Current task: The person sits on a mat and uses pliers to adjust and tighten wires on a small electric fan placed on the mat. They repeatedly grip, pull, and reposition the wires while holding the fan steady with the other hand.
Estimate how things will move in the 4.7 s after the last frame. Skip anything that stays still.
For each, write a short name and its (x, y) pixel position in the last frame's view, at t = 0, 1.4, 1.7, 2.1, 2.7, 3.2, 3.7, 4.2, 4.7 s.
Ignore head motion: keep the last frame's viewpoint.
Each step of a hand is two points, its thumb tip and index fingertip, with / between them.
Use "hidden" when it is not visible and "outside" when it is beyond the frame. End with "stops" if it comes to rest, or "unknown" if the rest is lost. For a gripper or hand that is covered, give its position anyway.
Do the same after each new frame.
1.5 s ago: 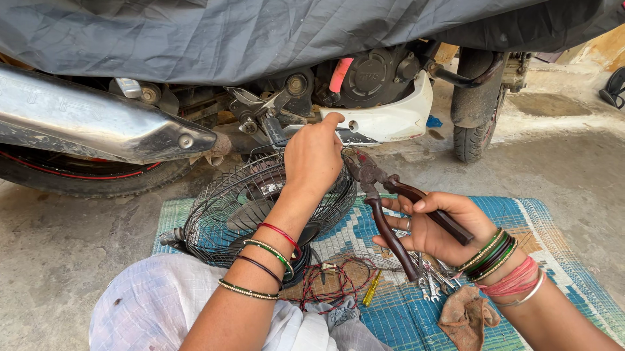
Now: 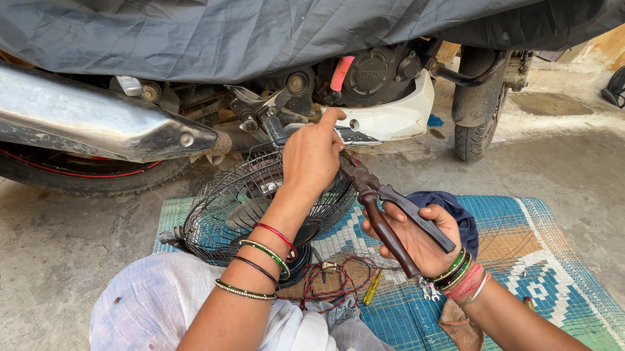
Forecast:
brown-handled pliers: (377, 195) (378, 193) (377, 195) (380, 194) (399, 178) (451, 157) (417, 191) (397, 202) (383, 212)
left hand: (337, 144)/(342, 118) (341, 143)/(347, 120) (344, 146)/(348, 121) (345, 146)/(349, 121) (341, 143)/(342, 121) (333, 150)/(345, 124) (343, 158)/(346, 137) (349, 154)/(343, 152) (353, 148)/(343, 150)
right hand: (423, 210)/(403, 217) (417, 213)/(370, 196) (416, 215)/(367, 199) (416, 211)/(373, 202) (431, 195)/(396, 174) (485, 159)/(439, 153) (427, 210)/(413, 180) (406, 220)/(395, 195) (392, 227)/(384, 204)

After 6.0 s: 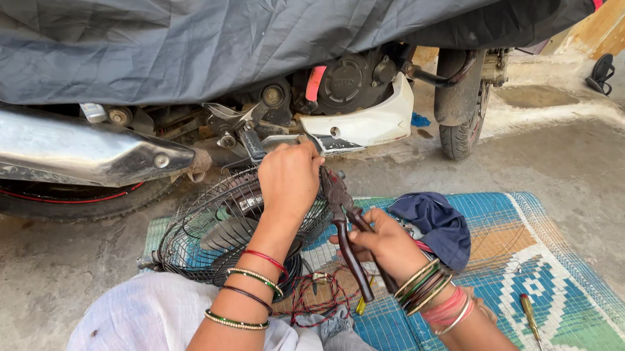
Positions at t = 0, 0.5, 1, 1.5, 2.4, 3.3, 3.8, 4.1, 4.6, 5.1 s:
brown-handled pliers: (348, 216) (345, 217) (343, 212) (336, 202) (368, 194) (361, 135) (384, 153) (399, 176) (373, 203) (365, 207)
left hand: (322, 158)/(312, 161) (316, 157)/(309, 158) (307, 160)/(313, 155) (304, 162)/(315, 157) (303, 158)/(310, 141) (302, 164)/(309, 133) (312, 171)/(315, 139) (303, 171)/(316, 142) (300, 174)/(317, 141) (298, 171)/(313, 138)
right hand: (351, 232)/(353, 227) (361, 238)/(350, 222) (363, 233)/(354, 228) (361, 220)/(348, 222) (387, 223)/(378, 214) (374, 126)/(379, 122) (404, 150)/(400, 148) (426, 197)/(414, 186) (389, 233)/(378, 220) (393, 234)/(386, 226)

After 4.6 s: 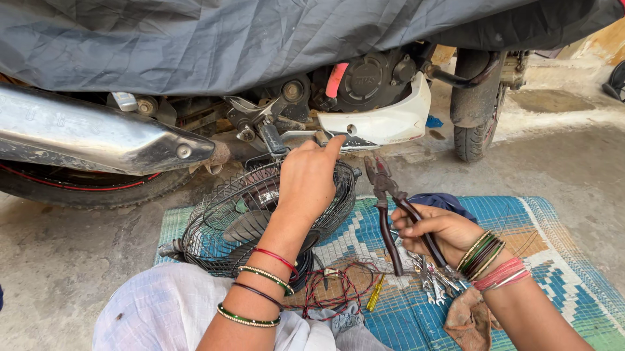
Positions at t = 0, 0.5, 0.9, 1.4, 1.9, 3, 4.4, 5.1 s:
brown-handled pliers: (392, 202) (385, 205) (381, 205) (377, 206) (380, 204) (380, 201) (412, 161) (391, 220)
left hand: (322, 170)/(341, 138) (321, 167)/(337, 135) (321, 168)/(336, 133) (327, 165)/(332, 127) (321, 169)/(331, 127) (322, 171)/(330, 128) (320, 172)/(338, 123) (320, 171)/(339, 125)
right hand: (407, 232)/(396, 219) (413, 232)/(406, 225) (405, 233)/(393, 222) (400, 229)/(375, 215) (409, 216)/(376, 209) (406, 211)/(373, 204) (447, 167)/(431, 167) (407, 252)/(399, 237)

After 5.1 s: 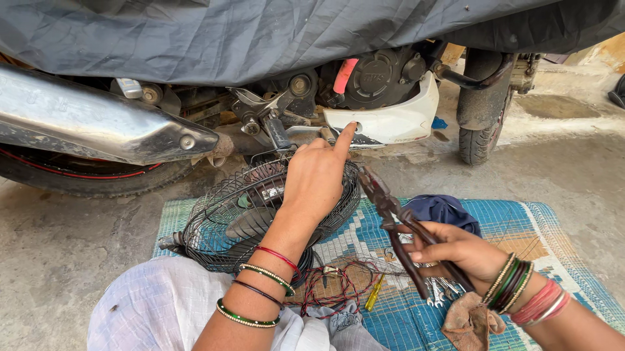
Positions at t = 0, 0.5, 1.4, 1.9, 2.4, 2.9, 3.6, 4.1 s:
brown-handled pliers: (397, 220) (390, 218) (381, 215) (378, 207) (397, 202) (411, 151) (397, 207) (394, 213)
left hand: (328, 167)/(349, 120) (329, 168)/(349, 121) (330, 168)/(347, 120) (328, 169)/(347, 119) (325, 166)/(341, 110) (326, 169)/(348, 114) (327, 169)/(347, 116) (333, 171)/(345, 156)
right hand: (412, 253)/(404, 237) (404, 248)/(389, 233) (379, 255)/(379, 241) (371, 246)/(370, 228) (406, 234)/(407, 216) (440, 156)/(428, 149) (399, 245)/(419, 237) (400, 238)/(400, 244)

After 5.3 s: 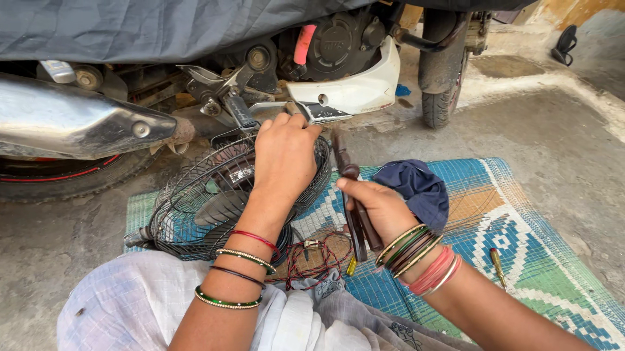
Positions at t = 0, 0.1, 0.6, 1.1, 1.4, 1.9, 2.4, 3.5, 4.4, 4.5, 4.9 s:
brown-handled pliers: (350, 178) (348, 186) (348, 188) (344, 187) (340, 191) (337, 185) (343, 180) (376, 161) (385, 169) (381, 187) (368, 188)
left hand: (308, 143)/(318, 131) (306, 143)/(318, 131) (311, 145)/(315, 125) (303, 139)/(307, 99) (296, 147)/(302, 95) (297, 147)/(300, 93) (297, 144)/(295, 87) (294, 144)/(296, 84) (300, 146)/(308, 96) (301, 145)/(307, 99) (307, 138)/(309, 130)
right hand: (343, 185)/(353, 203) (337, 199)/(343, 209) (343, 209)/(341, 209) (340, 210)/(338, 210) (333, 218)/(340, 219) (329, 210)/(330, 206) (336, 211)/(351, 207) (385, 198)/(392, 179) (403, 203)/(409, 191) (397, 219)/(404, 212) (390, 212)/(375, 205)

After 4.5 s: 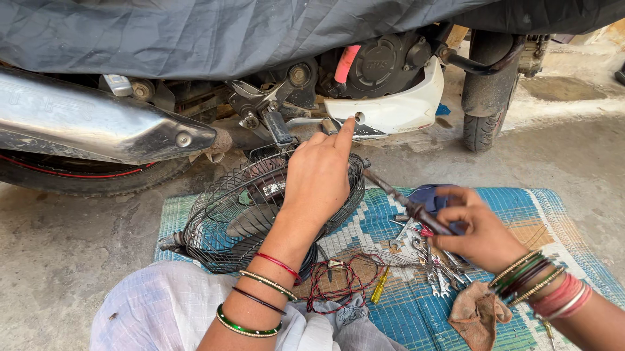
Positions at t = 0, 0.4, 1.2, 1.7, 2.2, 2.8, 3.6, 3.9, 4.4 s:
brown-handled pliers: (415, 210) (402, 210) (379, 206) (386, 203) (419, 190) (424, 140) (420, 204) (408, 206) (393, 205)
left hand: (339, 163)/(349, 118) (345, 156)/(348, 148) (349, 157)/(345, 154) (336, 141)/(336, 132) (333, 142)/(335, 122) (335, 147)/(338, 128) (339, 146)/(342, 137) (337, 142)/(343, 124) (333, 145)/(337, 116)
right hand: (430, 244)/(439, 237) (425, 237)/(409, 228) (407, 222)/(391, 221) (409, 215)/(390, 220) (439, 217)/(431, 200) (455, 155)/(458, 145) (432, 224)/(428, 227) (428, 220)/(410, 221) (423, 207)/(417, 226)

